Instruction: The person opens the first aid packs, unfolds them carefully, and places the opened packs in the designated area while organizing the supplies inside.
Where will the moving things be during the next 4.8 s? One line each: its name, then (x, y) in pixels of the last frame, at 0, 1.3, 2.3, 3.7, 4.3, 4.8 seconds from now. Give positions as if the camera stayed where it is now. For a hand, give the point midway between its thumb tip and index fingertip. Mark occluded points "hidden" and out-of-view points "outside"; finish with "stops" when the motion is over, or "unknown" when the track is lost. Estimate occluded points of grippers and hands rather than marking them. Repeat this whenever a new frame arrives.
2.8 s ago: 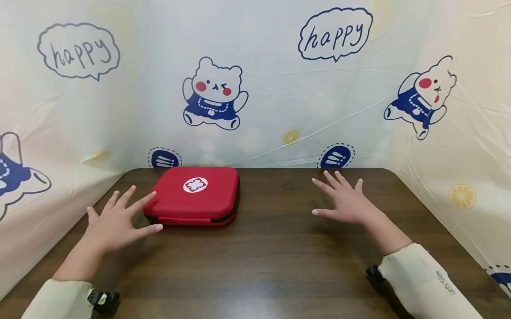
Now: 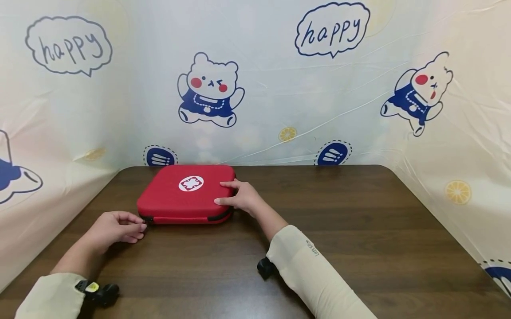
red first aid case: (188, 193) (193, 193) (201, 196) (202, 202) (220, 204) (232, 205)
left hand: (136, 228) (135, 216) (170, 236) (150, 207) (168, 223) (184, 233)
right hand: (211, 191) (219, 187) (227, 180) (229, 183) (243, 185) (252, 190)

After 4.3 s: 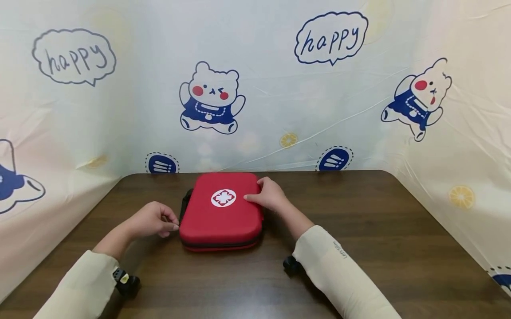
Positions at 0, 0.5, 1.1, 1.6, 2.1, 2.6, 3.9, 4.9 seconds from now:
red first aid case: (222, 210) (234, 211) (238, 211) (239, 211) (239, 207) (239, 207) (236, 217) (247, 210)
left hand: (169, 229) (186, 240) (193, 246) (190, 237) (189, 231) (189, 230) (176, 209) (187, 223)
right hand: (244, 191) (253, 196) (256, 197) (257, 197) (258, 196) (257, 196) (255, 196) (281, 193)

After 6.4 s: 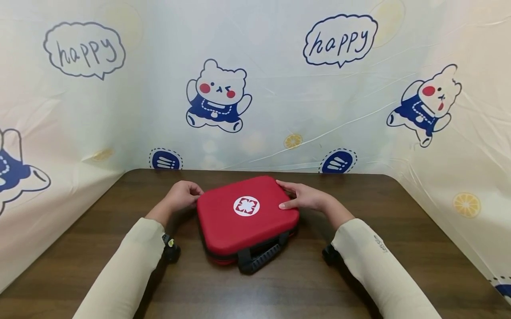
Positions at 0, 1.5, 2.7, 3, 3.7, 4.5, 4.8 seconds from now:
red first aid case: (248, 218) (259, 211) (263, 211) stops
left hand: (194, 199) (205, 227) (249, 230) (260, 233) (257, 232) (255, 229) (256, 228)
right hand: (270, 194) (284, 196) (295, 200) (296, 199) (295, 200) (296, 196) (297, 194)

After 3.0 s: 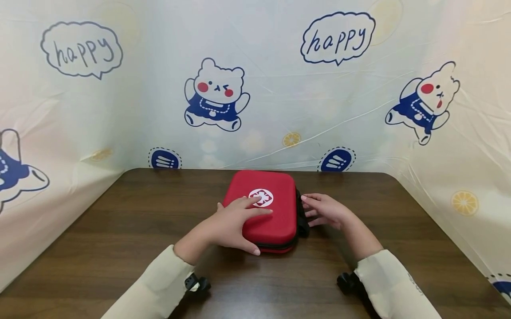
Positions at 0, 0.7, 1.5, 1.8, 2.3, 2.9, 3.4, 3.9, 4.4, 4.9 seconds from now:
left hand: (258, 232) (255, 231) (253, 228) (254, 226) (254, 225) (247, 220) (243, 212) (233, 199) (212, 172) (188, 172)
right hand: (295, 197) (293, 199) (295, 195) (295, 192) (295, 190) (297, 188) (291, 207) (294, 209) (304, 210) (314, 207)

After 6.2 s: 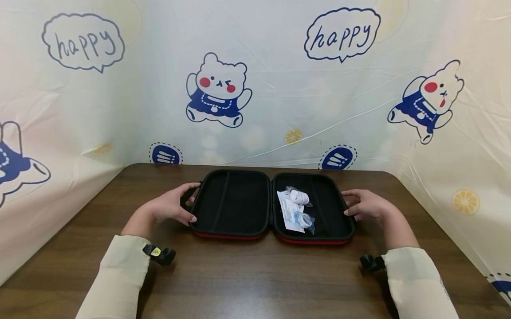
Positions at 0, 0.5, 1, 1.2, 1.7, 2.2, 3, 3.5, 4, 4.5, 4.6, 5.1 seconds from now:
white wrapped bandage roll: (299, 197) (299, 197) (299, 197) (299, 197) (299, 197) (299, 197) (288, 186) (267, 181) (244, 180) (231, 178) (230, 178) (217, 175)
left hand: (190, 201) (182, 204) (203, 191) (223, 191) (261, 190) (287, 193) (276, 185) (258, 177) (234, 173) (219, 172) (217, 172) (205, 170)

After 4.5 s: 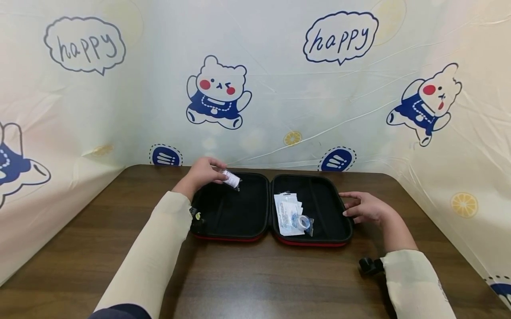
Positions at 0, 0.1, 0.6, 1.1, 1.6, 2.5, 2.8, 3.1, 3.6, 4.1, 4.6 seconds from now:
white wrapped bandage roll: (231, 179) (229, 179) (216, 177) (215, 184) (215, 182) (230, 188) (236, 187) (237, 187) (237, 187) (237, 187) hidden
left hand: (219, 174) (217, 173) (205, 171) (203, 179) (203, 178) (215, 184) (219, 184) (218, 183) (225, 180) (239, 181) (261, 188)

